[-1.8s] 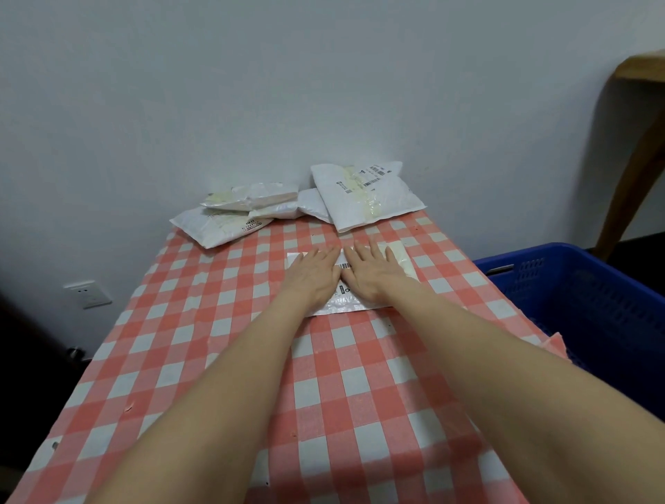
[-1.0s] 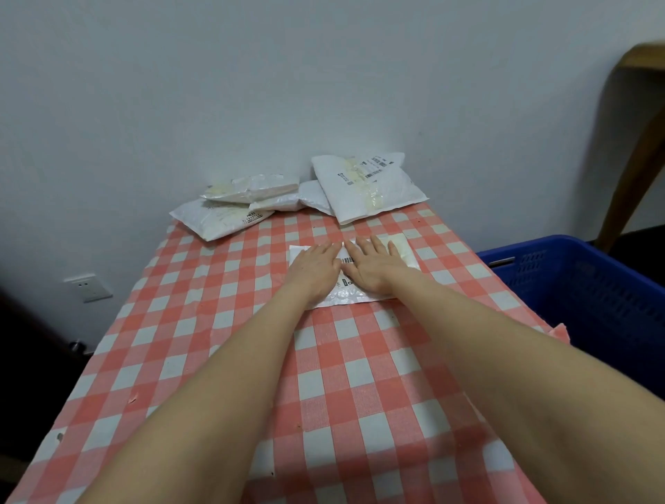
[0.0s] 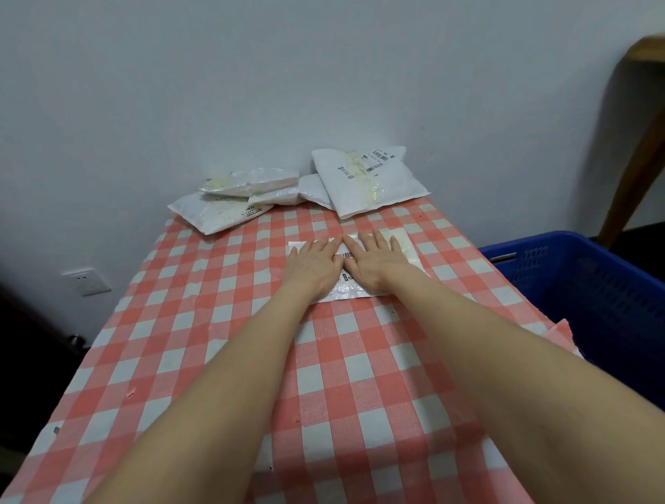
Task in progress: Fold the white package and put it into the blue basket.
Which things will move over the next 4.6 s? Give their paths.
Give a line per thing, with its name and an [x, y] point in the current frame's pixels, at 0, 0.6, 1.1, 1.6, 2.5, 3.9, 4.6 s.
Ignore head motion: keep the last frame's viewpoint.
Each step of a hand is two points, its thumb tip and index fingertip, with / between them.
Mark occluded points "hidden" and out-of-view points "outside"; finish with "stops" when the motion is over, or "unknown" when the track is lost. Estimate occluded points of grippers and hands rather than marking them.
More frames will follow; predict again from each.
small white mailer with barcode label: [352, 266] [353, 265] [353, 265] [356, 266] [433, 231] [571, 302] [591, 404]
left hand: [336, 253]/[337, 232] [335, 253]/[336, 233] [336, 252]/[336, 233] [314, 241]/[303, 231] [381, 206]/[375, 169] [543, 280]/[532, 278] [572, 368]/[559, 370]
right hand: [345, 254]/[348, 232] [344, 255]/[347, 233] [344, 255]/[347, 232] [408, 240]/[415, 220] [508, 235]/[521, 215] [582, 327]/[579, 318] [574, 416]/[574, 423]

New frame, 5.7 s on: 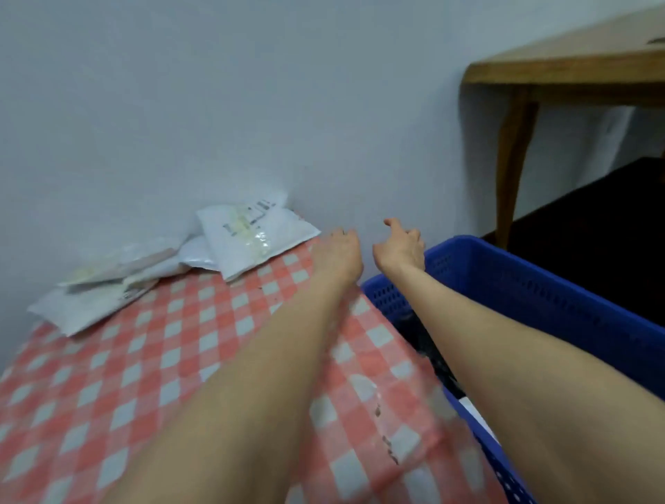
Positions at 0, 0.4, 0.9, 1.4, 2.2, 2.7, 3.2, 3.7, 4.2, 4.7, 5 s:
large white mailer with tape strip: [253, 233] [253, 233] [255, 236] [240, 223] [240, 317] [236, 317] [235, 312] [242, 321] [243, 317] [246, 312] [251, 319]
left hand: [347, 250]/[349, 236] [238, 251]/[231, 234] [221, 240]/[202, 228] [182, 241]/[182, 237] [178, 318]/[183, 298] [209, 387]/[205, 334] [207, 362]/[208, 345] [198, 316]/[192, 294] [218, 341]/[216, 309] [220, 332]/[216, 316] [200, 296]/[196, 269]
right hand: [386, 244]/[390, 218] [272, 242]/[281, 223] [260, 213]/[282, 204] [266, 202]/[301, 196] [236, 270]/[264, 237] [248, 367]/[248, 319] [253, 344]/[255, 338] [221, 303]/[235, 281] [237, 339]/[247, 309] [237, 328]/[250, 318] [227, 290]/[230, 262]

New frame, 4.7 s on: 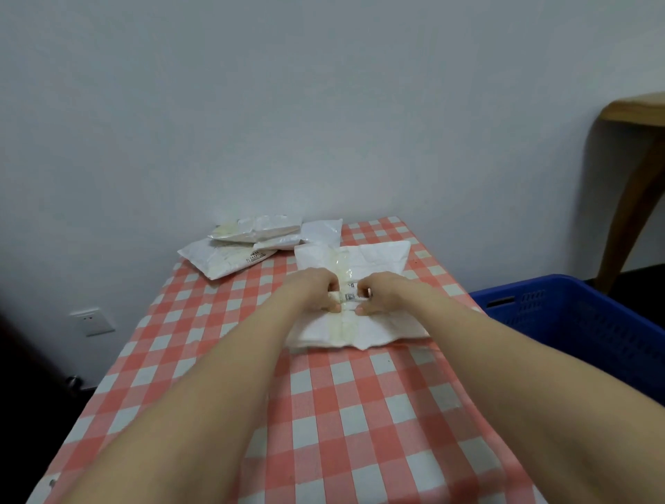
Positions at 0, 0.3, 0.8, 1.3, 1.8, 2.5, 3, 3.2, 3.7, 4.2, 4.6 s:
left hand: [339, 307]/[333, 293] [328, 272]/[324, 248] [339, 296]/[334, 273] [338, 286]/[336, 274] [335, 280]/[331, 257] [334, 281]/[328, 264] [340, 316]/[329, 290] [339, 312]/[331, 293] [338, 310]/[329, 286] [331, 346]/[328, 314] [333, 327]/[327, 310]
right hand: [354, 307]/[365, 302] [353, 272]/[354, 248] [355, 296]/[359, 277] [358, 288]/[359, 278] [351, 276]/[348, 260] [351, 276]/[352, 265] [355, 314]/[360, 290] [357, 311]/[364, 295] [353, 304]/[361, 277] [365, 336]/[367, 314] [370, 316]/[364, 307]

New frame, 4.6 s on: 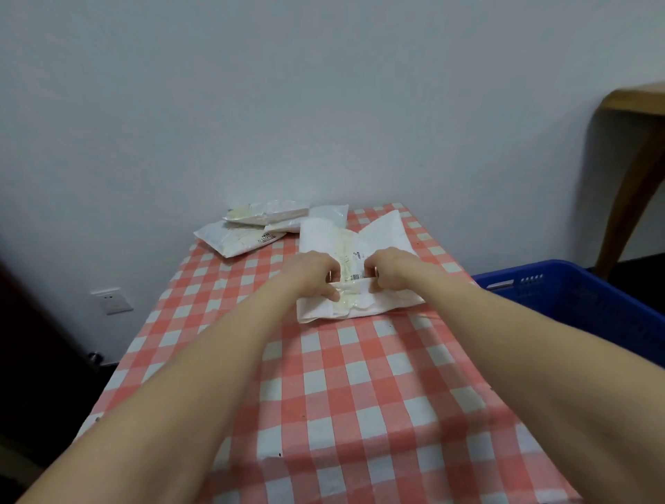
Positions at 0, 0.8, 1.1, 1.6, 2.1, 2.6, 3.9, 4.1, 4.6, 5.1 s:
large white mailer with tape strip: [355, 269] [356, 286] [356, 285] [356, 284] [356, 288] [356, 291] [358, 285] [358, 285] [359, 284] [354, 291]
left hand: [340, 296]/[334, 281] [346, 272]/[346, 253] [348, 273]/[346, 256] [349, 272]/[345, 258] [337, 251]/[334, 234] [349, 259]/[343, 250] [348, 281]/[350, 262] [350, 282]/[349, 263] [351, 282]/[349, 264] [337, 255]/[334, 240]
right hand: [374, 287]/[369, 280] [354, 272]/[355, 253] [353, 273]/[355, 255] [351, 273]/[355, 258] [359, 248]/[363, 230] [350, 259]/[355, 248] [355, 282]/[361, 263] [355, 283]/[361, 265] [354, 283]/[361, 266] [348, 254]/[351, 237]

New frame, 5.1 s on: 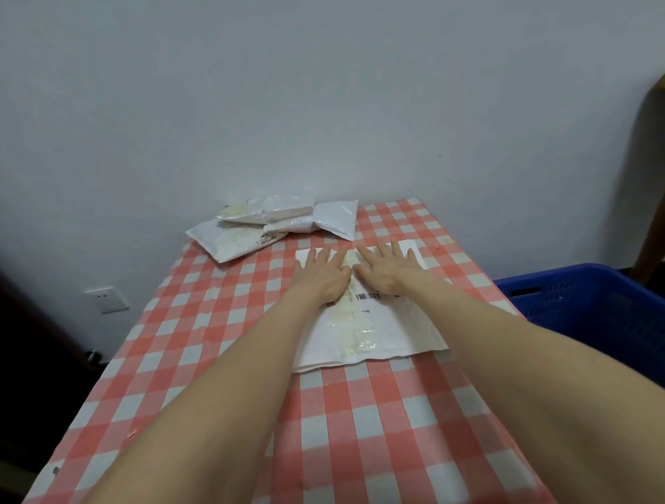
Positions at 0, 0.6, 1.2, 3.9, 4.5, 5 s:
large white mailer with tape strip: [364, 304] [364, 303] [369, 306] [586, 329] [567, 342] [552, 351]
left hand: [345, 264]/[341, 244] [347, 266]/[347, 254] [361, 296]/[358, 271] [541, 287]/[537, 286] unknown
right hand: [358, 262]/[361, 241] [355, 265]/[361, 252] [370, 301]/[376, 275] [620, 375]/[613, 373] unknown

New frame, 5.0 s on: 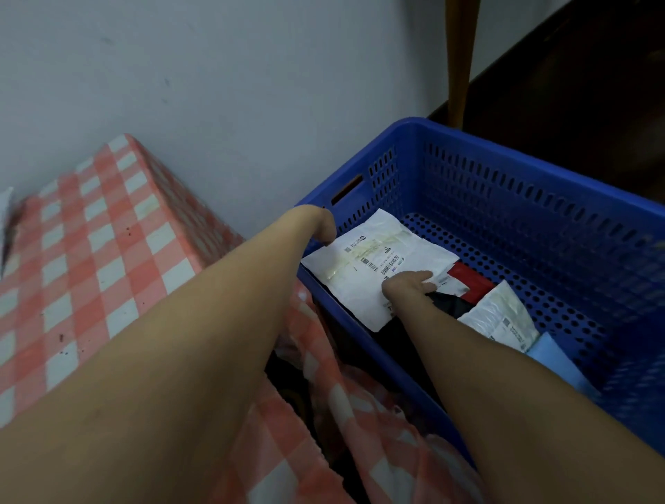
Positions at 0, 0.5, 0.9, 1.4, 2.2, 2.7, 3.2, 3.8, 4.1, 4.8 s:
large white mailer with tape strip: [376, 265] [354, 279] hidden hidden hidden hidden hidden hidden hidden hidden
glossy white mailer with blue mark: outside outside outside outside outside outside [4, 338] [15, 351] [10, 349] [7, 370]
left hand: [321, 240]/[317, 232] [266, 204]/[267, 194] [63, 235]/[76, 197] outside outside outside outside outside outside outside
right hand: [391, 289]/[432, 276] [327, 223]/[357, 195] [144, 202]/[164, 156] outside outside outside outside outside outside outside

